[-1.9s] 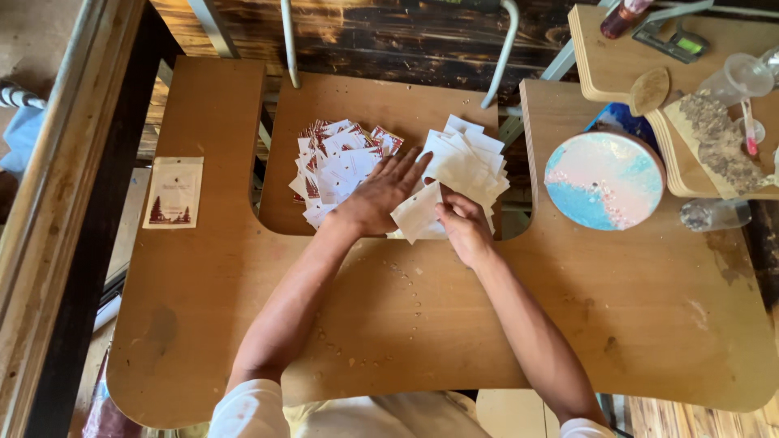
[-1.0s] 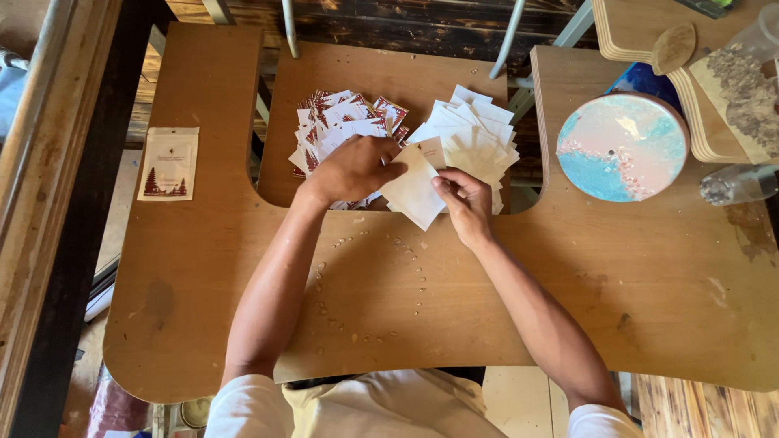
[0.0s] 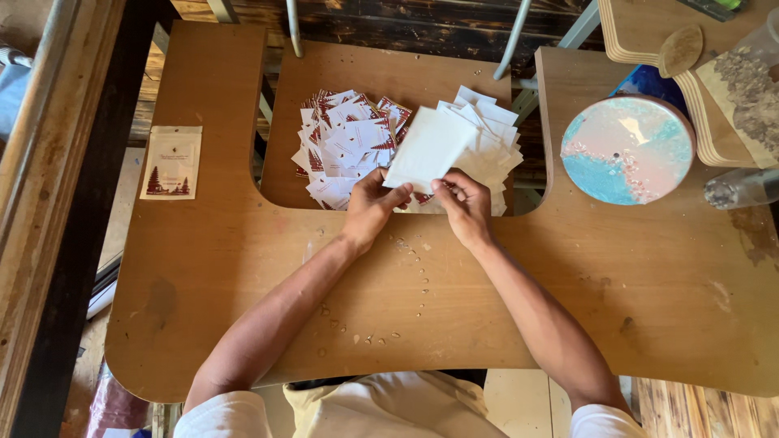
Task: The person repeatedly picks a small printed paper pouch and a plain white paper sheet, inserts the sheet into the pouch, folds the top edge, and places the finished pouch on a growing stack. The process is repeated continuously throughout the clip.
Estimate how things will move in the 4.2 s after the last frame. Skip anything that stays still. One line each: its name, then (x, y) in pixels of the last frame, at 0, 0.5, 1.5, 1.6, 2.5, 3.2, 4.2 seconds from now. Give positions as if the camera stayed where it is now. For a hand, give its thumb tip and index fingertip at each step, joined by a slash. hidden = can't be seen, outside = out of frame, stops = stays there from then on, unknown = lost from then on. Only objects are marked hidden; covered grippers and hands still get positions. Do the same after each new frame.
white zip pouch with clear front: (428, 151) (409, 168) (388, 159) (387, 163) (412, 215) (409, 217) (398, 217)
card printed with red trees: (425, 195) (432, 217) (430, 201) (427, 205) hidden hidden (438, 213)
left hand: (409, 184)/(403, 185) (426, 211)/(415, 184) (412, 198)/(409, 196) (410, 198)/(411, 199) (420, 233)/(422, 197) (415, 245)/(412, 188) (410, 240)/(394, 188)
right hand: (431, 187)/(431, 182) (429, 194)/(432, 202) (413, 207)/(421, 195) (413, 207)/(423, 205) (428, 215)/(432, 218) (422, 221)/(428, 211) (430, 208)/(431, 196)

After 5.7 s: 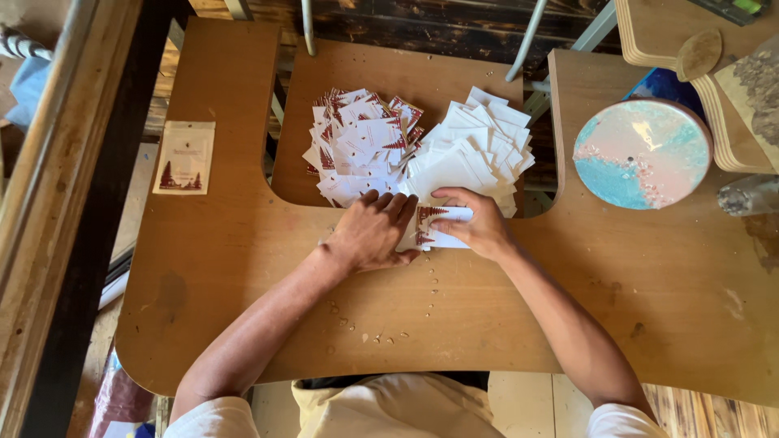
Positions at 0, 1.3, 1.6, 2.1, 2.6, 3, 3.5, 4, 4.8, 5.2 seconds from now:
white zip pouch with clear front: (405, 225) (413, 226) (404, 215) (410, 215) (416, 216) (401, 201) (406, 203) (415, 211) (420, 216) (418, 195)
card printed with red trees: (444, 226) (440, 227) (433, 212) (425, 214) (425, 215) (421, 201) (415, 206) (415, 210) (416, 215) (408, 196)
left hand: (418, 253)/(413, 200) (424, 252)/(419, 198) (420, 240)/(412, 182) (418, 239)/(412, 182) (425, 244)/(423, 185) (378, 186)/(376, 164) (385, 186)/(377, 199) (402, 197)/(383, 212) (412, 202)/(409, 213) (400, 183)/(402, 194)
right hand: (432, 231)/(432, 195) (426, 223)/(432, 190) (455, 209)/(440, 197) (443, 215)/(443, 223) (433, 221)/(435, 230) (438, 205)/(439, 214) (435, 212)/(443, 219) (433, 223)/(439, 217) (423, 222)/(440, 224) (445, 198)/(446, 206)

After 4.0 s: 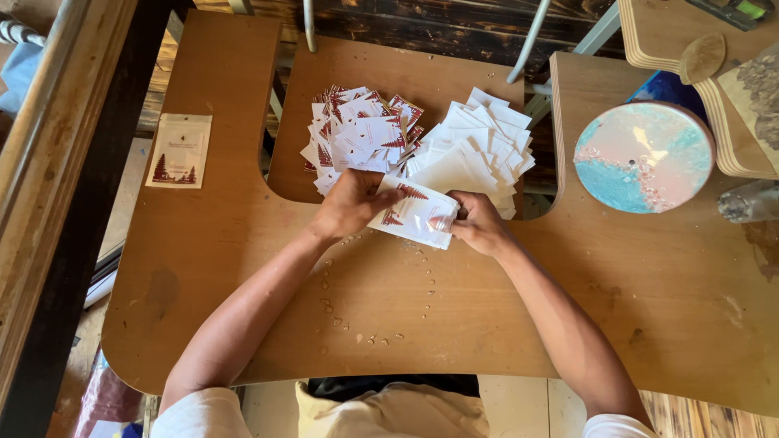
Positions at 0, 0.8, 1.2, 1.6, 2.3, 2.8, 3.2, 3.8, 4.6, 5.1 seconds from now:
white zip pouch with clear front: (414, 212) (419, 217) (417, 196) (422, 239) (412, 243) (400, 228) (404, 227) (407, 225) (244, 165) (201, 142)
card printed with red trees: (414, 211) (415, 215) (407, 196) (416, 245) (408, 251) (396, 236) (401, 235) (404, 234) (242, 175) (204, 150)
left hand: (401, 197)/(381, 211) (410, 202)/(408, 214) (399, 183)/(401, 194) (402, 223)/(411, 225) (402, 210)/(404, 211) (388, 198)/(387, 197) (389, 198)/(390, 201) (394, 200)/(394, 201) (216, 134)/(226, 129) (200, 169)/(154, 106)
right hand: (431, 225)/(438, 219) (421, 224)/(438, 226) (444, 200)/(445, 208) (436, 212)/(438, 222) (425, 219)/(430, 223) (431, 211)/(434, 221) (434, 210)/(437, 222) (437, 208)/(440, 219) (445, 209)/(438, 210) (451, 211)/(444, 210)

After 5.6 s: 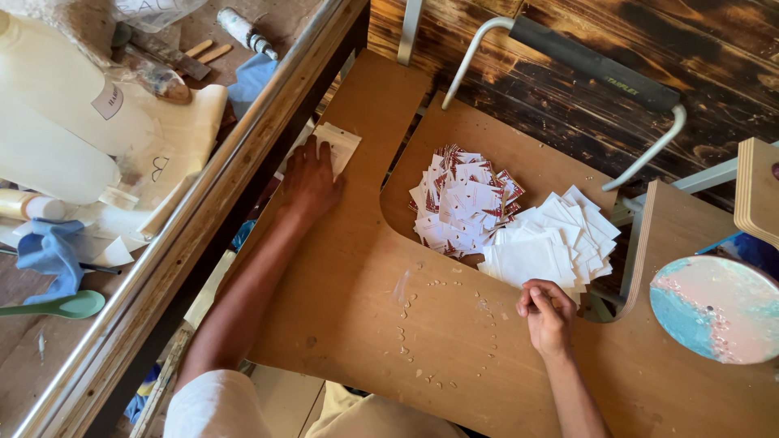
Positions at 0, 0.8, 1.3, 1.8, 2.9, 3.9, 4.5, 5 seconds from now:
white zip pouch with clear front: hidden hidden hidden hidden (536, 249) (496, 236) (495, 277) (499, 276)
left hand: (344, 178)/(325, 146) (342, 174)/(324, 145) (384, 181)/(370, 145) (503, 234)/(509, 204) (524, 237)/(523, 230) (476, 234)/(472, 231) (498, 320)/(509, 259) (508, 318)/(511, 252)
right hand: (533, 290)/(525, 284) (533, 290)/(524, 285) (529, 291)/(522, 286) (514, 296)/(509, 291) (522, 295)/(514, 289) (523, 260)/(515, 261) (514, 270)/(510, 285) (511, 276)/(504, 292)

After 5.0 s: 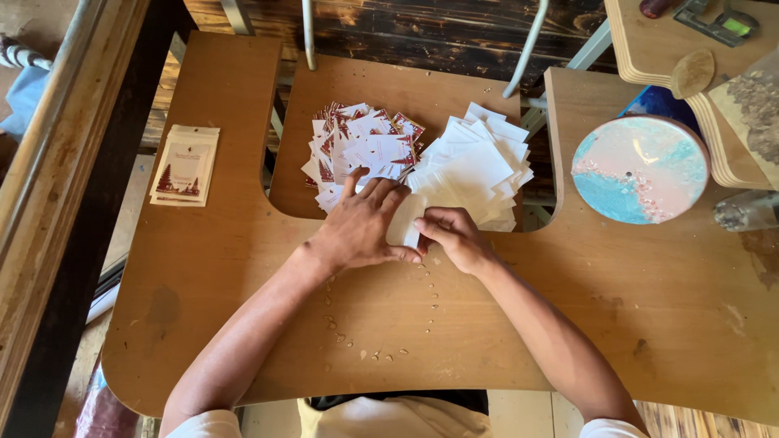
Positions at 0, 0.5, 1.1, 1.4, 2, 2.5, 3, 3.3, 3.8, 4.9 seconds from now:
white zip pouch with clear front: (404, 223) (405, 224) (405, 220) (391, 233) (391, 232) (390, 233) (381, 205) (379, 206) (374, 211) (387, 219)
card printed with red trees: hidden hidden hidden hidden (390, 144) (452, 197) (439, 201) (433, 208) (432, 214) (430, 219)
left hand: (424, 263)/(409, 192) (426, 261)/(419, 187) (425, 248)/(411, 198) (426, 255)/(417, 210) (425, 256)/(415, 209) (426, 255)/(416, 208) (406, 228)/(392, 177) (406, 231)/(395, 175) (407, 240)/(402, 179) (422, 253)/(416, 189)
right hand: (416, 218)/(417, 237) (419, 220)/(426, 239) (419, 210)/(422, 228) (414, 173)/(413, 152) (404, 157)/(393, 151) (469, 193)/(454, 182) (449, 215)/(458, 180) (447, 217)/(449, 189) (448, 220)/(443, 195) (447, 222)/(439, 210)

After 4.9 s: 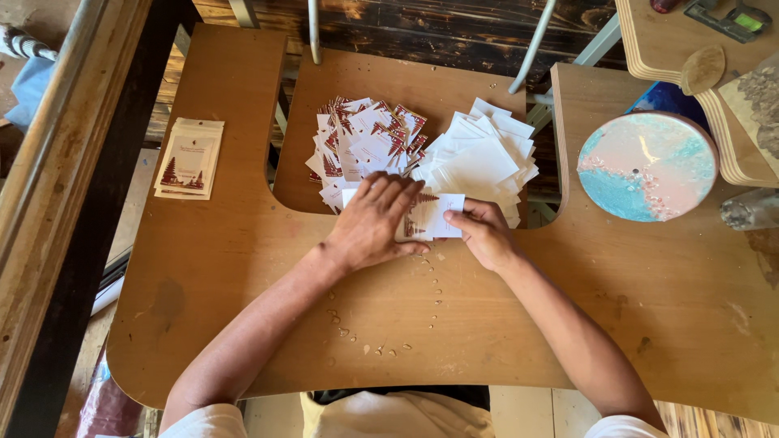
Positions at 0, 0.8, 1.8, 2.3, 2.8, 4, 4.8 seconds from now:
white zip pouch with clear front: (392, 214) (401, 201) (413, 215) (422, 222) (426, 224) (432, 226) (420, 204)
card printed with red trees: (435, 215) (437, 208) (434, 220) (429, 222) (427, 224) (425, 223) (412, 204)
left hand: (427, 248)/(421, 184) (383, 201)/(379, 200) (403, 207)/(398, 211) (413, 218)/(399, 232) (412, 212)/(412, 221) (412, 214)/(399, 231) (404, 194)/(399, 211)
right hand: (451, 218)/(444, 206) (445, 209)/(441, 209) (440, 228)/(446, 231) (436, 228)/(445, 225) (431, 232)/(440, 230) (428, 228)/(435, 235) (446, 213)/(442, 208)

